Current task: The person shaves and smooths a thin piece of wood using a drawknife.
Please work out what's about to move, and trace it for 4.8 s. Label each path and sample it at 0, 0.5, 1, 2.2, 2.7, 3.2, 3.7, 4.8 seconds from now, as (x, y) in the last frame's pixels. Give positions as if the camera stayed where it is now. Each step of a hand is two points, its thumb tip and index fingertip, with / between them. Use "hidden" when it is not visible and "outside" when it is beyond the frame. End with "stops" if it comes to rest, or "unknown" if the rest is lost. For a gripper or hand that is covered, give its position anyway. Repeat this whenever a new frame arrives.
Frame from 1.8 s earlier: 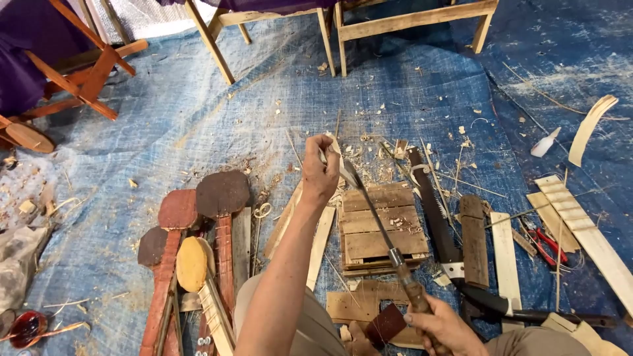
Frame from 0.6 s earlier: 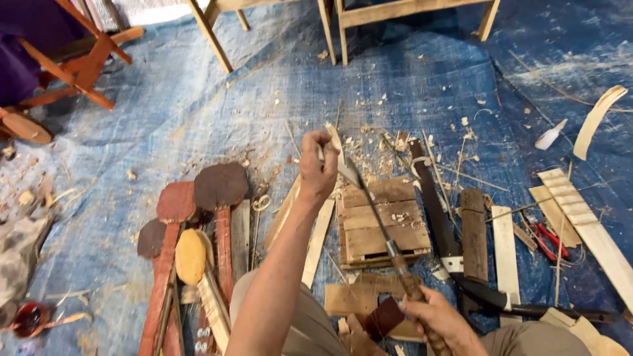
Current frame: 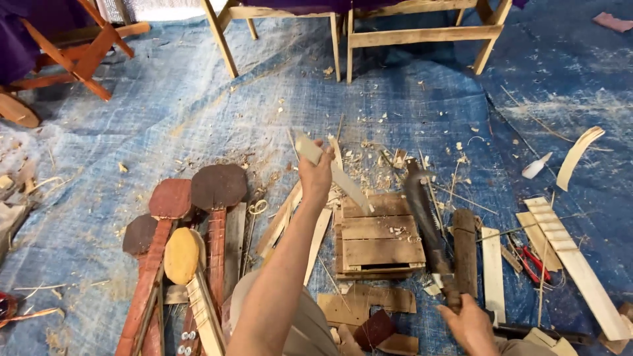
thin pale wooden strip: (336, 175) (373, 212) (395, 208) (423, 188) (419, 193) (425, 191) (420, 193) (425, 192)
hooked knife with long wooden handle: (442, 269) (481, 271) stops
left hand: (329, 151)/(322, 142) (347, 157)/(347, 153) (405, 217)/(395, 215) (435, 257)/(438, 250) (429, 242)/(434, 246) (426, 250)/(438, 250) (435, 250)/(433, 255) (427, 251)/(438, 254)
right hand: (440, 309)/(456, 309) (456, 272)/(431, 262) (445, 285)/(439, 265) (453, 301)/(453, 269) (451, 297)/(456, 269) (454, 300)/(456, 271) (452, 302)/(456, 274) (455, 305)/(454, 276)

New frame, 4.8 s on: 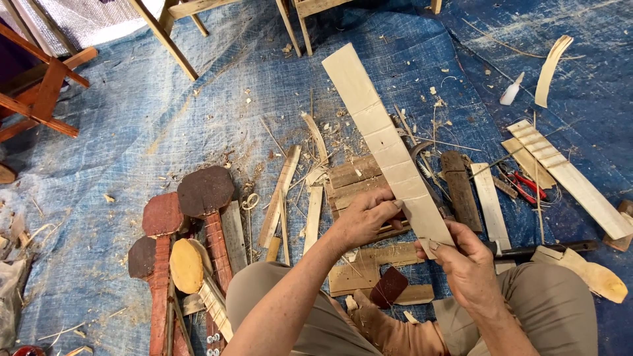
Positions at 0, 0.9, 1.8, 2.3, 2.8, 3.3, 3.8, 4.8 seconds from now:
thin pale wooden strip: (388, 149) (390, 150) (392, 149) (391, 153) (351, 203) (317, 171) (309, 149) (304, 150)
hooked knife with long wooden handle: (443, 210) (443, 210) (443, 210) (443, 210) (443, 210) (453, 225) (441, 214) (368, 217)
left hand: (397, 205)/(409, 206) (393, 209)/(413, 208) (390, 211)/(409, 210) (391, 211)/(409, 211) (330, 156)/(329, 130) (276, 140)/(271, 130) (293, 121)/(288, 124) (281, 122)/(281, 120)
right hand: (438, 251)/(433, 224) (438, 250)/(432, 226) (437, 250)/(430, 228) (437, 251)/(427, 229) (422, 268)/(406, 248) (473, 282)/(480, 261) (469, 291)/(453, 276) (410, 301)/(406, 295)

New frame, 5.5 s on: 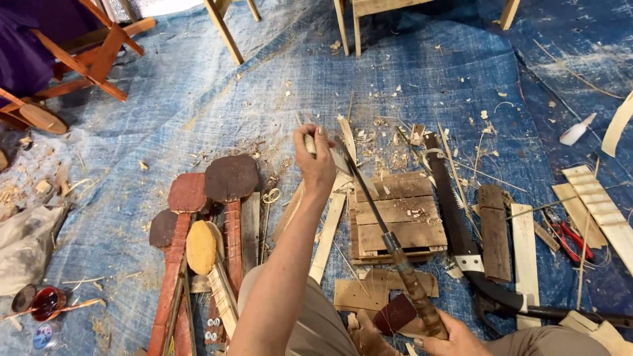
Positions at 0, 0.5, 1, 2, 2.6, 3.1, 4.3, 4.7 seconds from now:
right hand: (421, 340)/(415, 318) (420, 334)/(418, 323) (418, 332)/(420, 326) stops

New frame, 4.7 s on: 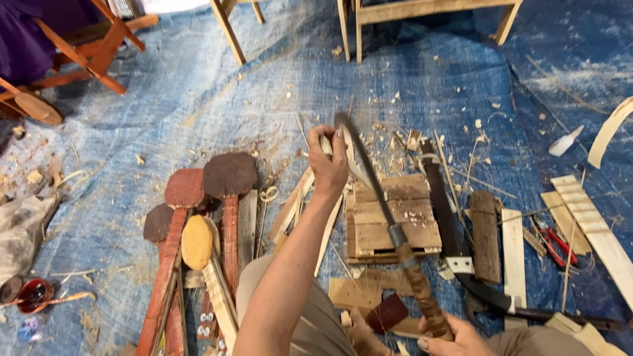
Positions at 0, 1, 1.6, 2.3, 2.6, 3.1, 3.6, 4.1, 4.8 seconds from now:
left hand: (339, 134)/(334, 133) (341, 138)/(335, 134) (342, 137)/(338, 134) (345, 139)/(342, 136) (345, 136)/(341, 133) (342, 135)/(338, 132) (343, 138)/(340, 131) (349, 134)/(342, 133) (321, 132)/(331, 144)
right hand: (423, 342)/(420, 331) (418, 338)/(416, 329) (421, 339)/(420, 333) (432, 343)/(429, 327) (420, 343)/(419, 335) (420, 333)/(420, 329) (423, 342)/(421, 333) (422, 347)/(421, 336) (420, 319)/(406, 316)

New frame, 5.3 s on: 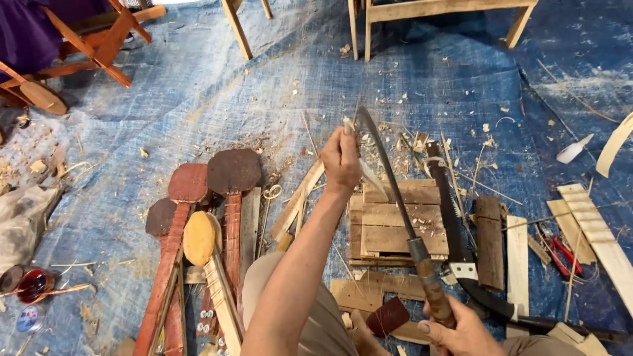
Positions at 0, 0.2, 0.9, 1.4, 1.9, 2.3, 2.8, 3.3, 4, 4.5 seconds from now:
thin pale wooden strip: (363, 168) (367, 160) (366, 168) (350, 175) (335, 181) (336, 181) (348, 173) (366, 166) (363, 163) (359, 161)
hooked knife with long wooden handle: (417, 249) (408, 248) (483, 255) (483, 255) (483, 255) (483, 255) (483, 255) (486, 255) (404, 254) (397, 252)
small slatted wooden box: (403, 220) (403, 220) (403, 220) (397, 213) (394, 211) (388, 216) (387, 214) (397, 213) stops
left hand: (348, 131)/(355, 147) (355, 134)/(364, 146) (346, 129)/(355, 143) (331, 119)/(345, 137) (323, 118)/(335, 139) (322, 113)/(334, 133) (330, 116)/(344, 132) (350, 121)/(358, 136) (345, 123)/(356, 136) (342, 123)/(350, 136)
right hand: (423, 322)/(425, 313) (413, 312)/(418, 307) (482, 300)/(504, 299) (441, 239)/(447, 252) (442, 227)/(441, 242) (434, 243)/(437, 251) (427, 238)/(444, 249) (494, 305)/(508, 286) (420, 329)/(424, 302) (403, 309)/(405, 291)

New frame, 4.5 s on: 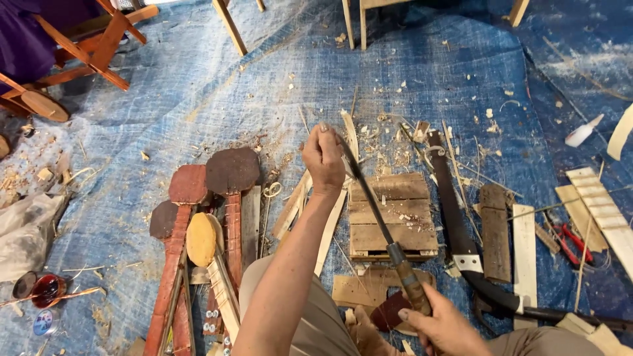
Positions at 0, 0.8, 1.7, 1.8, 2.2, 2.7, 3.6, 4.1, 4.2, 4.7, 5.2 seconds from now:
thin pale wooden strip: (346, 166) (349, 171) (351, 171) (350, 171) (356, 175) (352, 173) (358, 171) (357, 171) (359, 173) (356, 171) (349, 168)
hooked knife with long wooden handle: (397, 253) (408, 256) (400, 255) (403, 256) (407, 262) (398, 257) (411, 253) (417, 253) (406, 256) (410, 258) (401, 259)
left hand: (326, 128)/(336, 140) (328, 138)/(337, 148) (332, 135)/(339, 151) (333, 137)/(341, 152) (340, 137)/(347, 151) (333, 136)/(340, 152) (337, 135)/(348, 146) (337, 133)/(347, 147) (340, 134)/(350, 147) (334, 133)/(346, 144) (328, 134)/(338, 146)
right hand: (402, 314)/(405, 294) (416, 315)/(414, 291) (407, 315)/(409, 303) (412, 317)/(411, 305) (414, 316)/(418, 312) (406, 317)/(407, 305) (416, 315)/(418, 301) (423, 319)/(422, 307) (411, 316)/(414, 306) (418, 320)/(416, 307) (408, 318)/(410, 311)

